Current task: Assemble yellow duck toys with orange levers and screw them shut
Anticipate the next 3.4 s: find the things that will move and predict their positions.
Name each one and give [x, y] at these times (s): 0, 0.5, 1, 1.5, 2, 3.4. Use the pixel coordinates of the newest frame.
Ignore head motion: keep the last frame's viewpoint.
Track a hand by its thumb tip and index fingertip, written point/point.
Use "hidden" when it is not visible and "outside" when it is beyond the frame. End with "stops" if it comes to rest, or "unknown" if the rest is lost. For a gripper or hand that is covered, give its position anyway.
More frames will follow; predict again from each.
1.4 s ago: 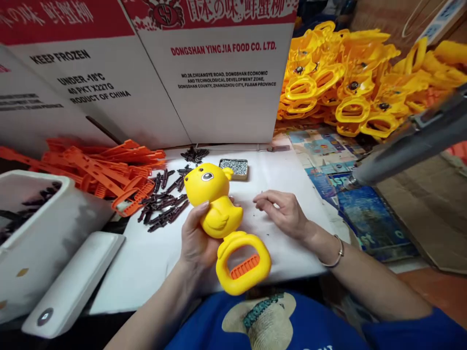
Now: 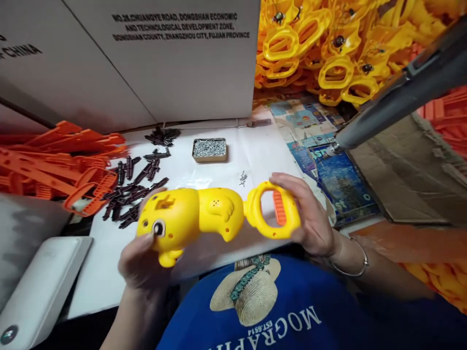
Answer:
yellow duck toy with orange lever: [215, 216] [232, 239] [242, 236] [234, 225] [240, 229] [238, 232]
left hand: [160, 228]/[161, 194] [203, 274]/[188, 213] [215, 256]/[200, 208] [211, 229]/[197, 207] [214, 238]/[203, 214] [226, 244]/[206, 213]
right hand: [280, 236]/[266, 190] [280, 226]/[273, 213] [281, 223]/[275, 221] [244, 185]/[243, 189] [239, 190]/[239, 195] [223, 205]/[222, 210]

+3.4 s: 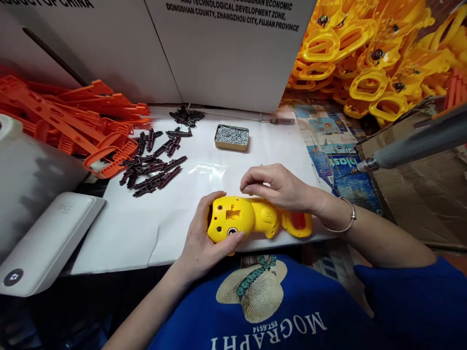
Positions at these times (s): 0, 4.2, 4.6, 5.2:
yellow duck toy with orange lever: [254, 220] [227, 224] [257, 228] [250, 224]
left hand: [241, 229]/[224, 196] [251, 249]/[234, 196] [249, 237]/[227, 194] [245, 233]/[225, 193]

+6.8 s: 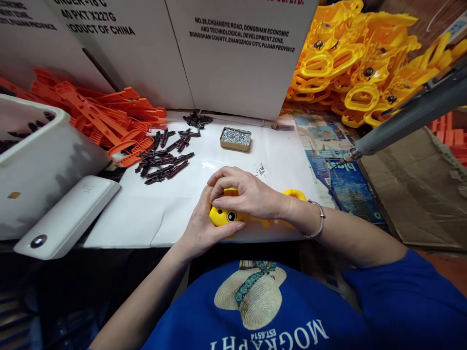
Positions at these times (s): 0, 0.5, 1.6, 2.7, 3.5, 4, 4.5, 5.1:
yellow duck toy with orange lever: [244, 212] [253, 208] [254, 209] [256, 203] [246, 205] stops
left hand: [242, 221]/[228, 188] [239, 220]/[223, 185] [238, 223]/[225, 186] [246, 226]/[229, 188] [238, 226]/[221, 188] [233, 224]/[220, 189] stops
right hand: [216, 202]/[216, 206] [248, 161]/[244, 158] [258, 176]/[258, 182] [247, 219]/[250, 226] [278, 206]/[274, 207] [264, 214]/[268, 217] [260, 174]/[258, 177] [262, 185]/[261, 187]

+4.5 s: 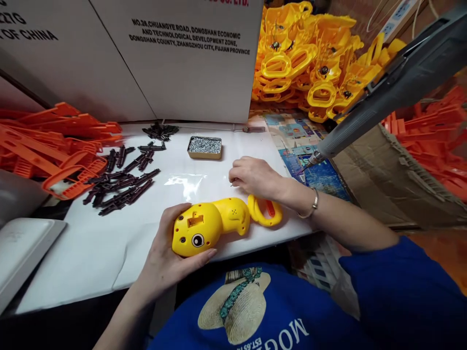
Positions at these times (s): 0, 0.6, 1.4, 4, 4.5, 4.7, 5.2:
yellow duck toy with orange lever: [223, 222] [222, 222] [223, 221] [216, 225] [218, 226] [217, 225] [210, 225]
left hand: [208, 242]/[190, 207] [208, 243]/[192, 206] [207, 243]/[191, 207] [224, 266]/[201, 205] [225, 267]/[199, 204] [221, 260]/[195, 203] [194, 247]/[171, 211]
right hand: [236, 181]/[234, 185] [235, 196]/[234, 198] [232, 194]/[230, 194] unknown

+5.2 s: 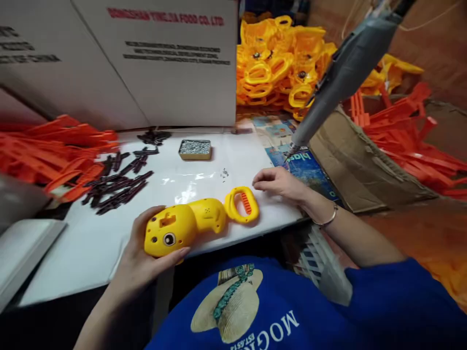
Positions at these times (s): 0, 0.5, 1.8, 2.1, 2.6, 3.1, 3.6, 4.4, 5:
right hand: [253, 187]/[254, 187] [254, 198]/[252, 197] [233, 185]/[236, 187] [230, 184]/[237, 188] [228, 181]/[241, 187] [228, 185]/[239, 188] [228, 185]/[237, 192] [225, 180]/[223, 185] [242, 177]/[237, 181]

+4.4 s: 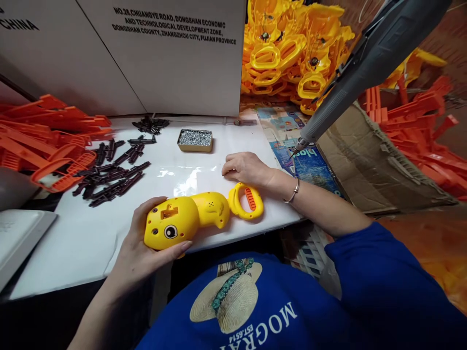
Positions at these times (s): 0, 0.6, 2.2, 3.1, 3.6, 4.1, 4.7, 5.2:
yellow duck toy with orange lever: [200, 215] [199, 215] [191, 218] [204, 212] [222, 207] stops
gray electric screwdriver: [365, 63] [365, 63] [365, 63] [365, 63] [375, 94] [376, 115] [413, 125] hidden
left hand: [188, 237]/[165, 202] [187, 238]/[165, 202] [183, 242]/[158, 205] [192, 234]/[173, 197] [215, 226]/[193, 188] [212, 222]/[195, 186] [218, 224]/[195, 188] [218, 227]/[197, 186]
right hand: [228, 174]/[226, 179] [245, 171]/[240, 175] [248, 211]/[250, 215] [354, 110]/[351, 83] [311, 137]/[310, 124] [301, 157]/[303, 145] [309, 165]/[313, 153] unknown

